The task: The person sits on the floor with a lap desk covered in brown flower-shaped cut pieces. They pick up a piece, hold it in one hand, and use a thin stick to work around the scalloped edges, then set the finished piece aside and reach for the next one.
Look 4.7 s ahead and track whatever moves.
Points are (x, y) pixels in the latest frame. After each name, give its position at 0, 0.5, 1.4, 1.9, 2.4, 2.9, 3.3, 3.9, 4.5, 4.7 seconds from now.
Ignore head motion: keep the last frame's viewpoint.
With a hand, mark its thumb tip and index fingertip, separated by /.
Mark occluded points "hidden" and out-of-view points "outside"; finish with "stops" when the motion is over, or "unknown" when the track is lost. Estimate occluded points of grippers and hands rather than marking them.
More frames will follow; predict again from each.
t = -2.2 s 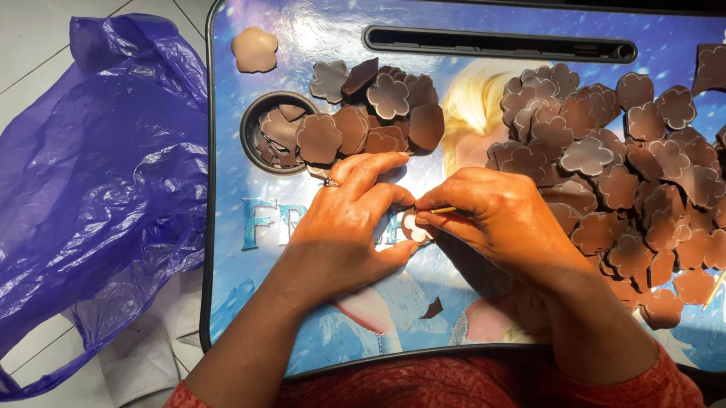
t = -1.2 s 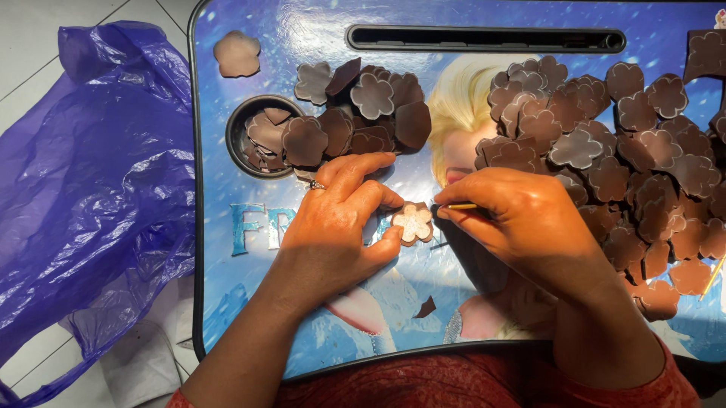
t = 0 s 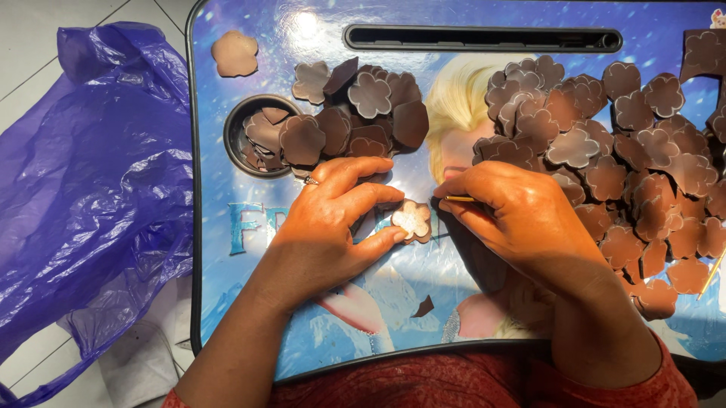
thin wooden stick: (456, 198) (446, 207) (445, 210) (446, 206) stops
left hand: (398, 240)/(397, 200) (401, 254)/(391, 207) (398, 249)/(387, 216) (402, 246)/(393, 212) (399, 247)/(399, 202) (397, 249)/(389, 215) (398, 250)/(388, 216) (403, 240)/(391, 204) stops
right hand: (449, 209)/(446, 187) (441, 226)/(434, 197) (444, 225)/(435, 203) (444, 225)/(435, 202) (449, 227)/(446, 204) (448, 224)/(444, 202) (448, 224)/(445, 205) (450, 222)/(443, 196) (451, 224)/(447, 202) (450, 225)/(447, 202)

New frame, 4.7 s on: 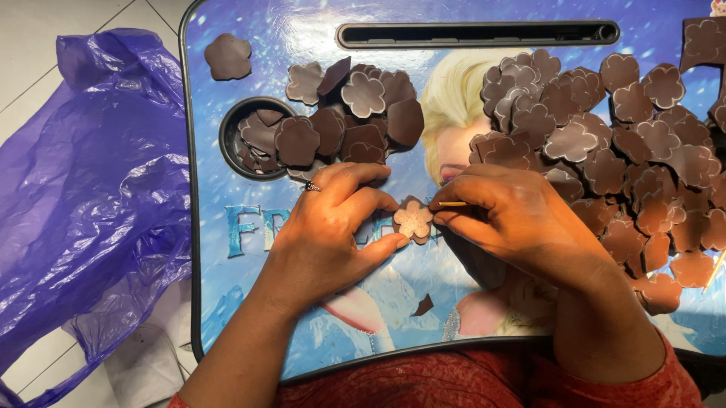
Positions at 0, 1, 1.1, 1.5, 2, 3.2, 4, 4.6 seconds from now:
thin wooden stick: (449, 204) (522, 185) (519, 186) (454, 212) (433, 222) (447, 200) (444, 202) (453, 201)
left hand: (399, 239)/(388, 207) (428, 277)/(419, 221) (427, 279)/(414, 219) (423, 299)/(379, 278) (429, 299)/(389, 282) (432, 301)/(388, 280) (428, 295)/(391, 234) (430, 292)/(400, 218)
right hand: (448, 224)/(444, 201) (522, 168)/(479, 164) (522, 180)/(479, 172) (433, 214)/(421, 217) (418, 223)/(412, 223) (430, 201)/(425, 200) (432, 203)/(424, 202) (434, 202)/(435, 197)

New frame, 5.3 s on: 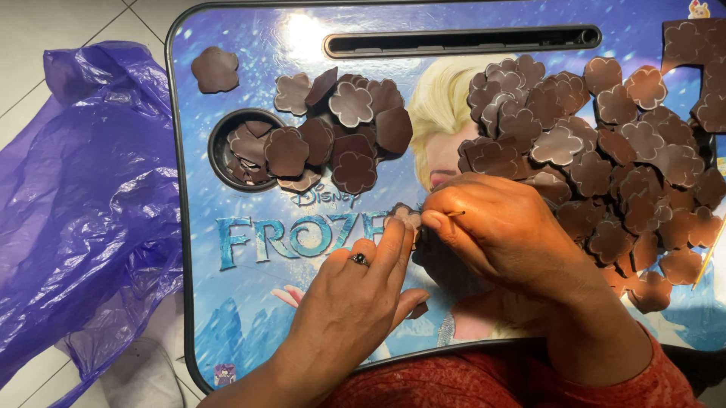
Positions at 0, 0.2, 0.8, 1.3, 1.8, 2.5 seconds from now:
thin wooden stick: (444, 215) (437, 222) (433, 234) (427, 241) (425, 245) (431, 245)
left hand: (421, 294)/(407, 218) (421, 297)/(403, 222) (405, 283)/(403, 227) (389, 252)/(396, 232) (388, 252)/(396, 232) (384, 255)/(394, 237)
right hand: (429, 220)/(434, 212) (426, 227)/(437, 221) (421, 241)/(428, 237) (411, 252)/(420, 246) (409, 255)/(418, 248) (414, 255)/(425, 247)

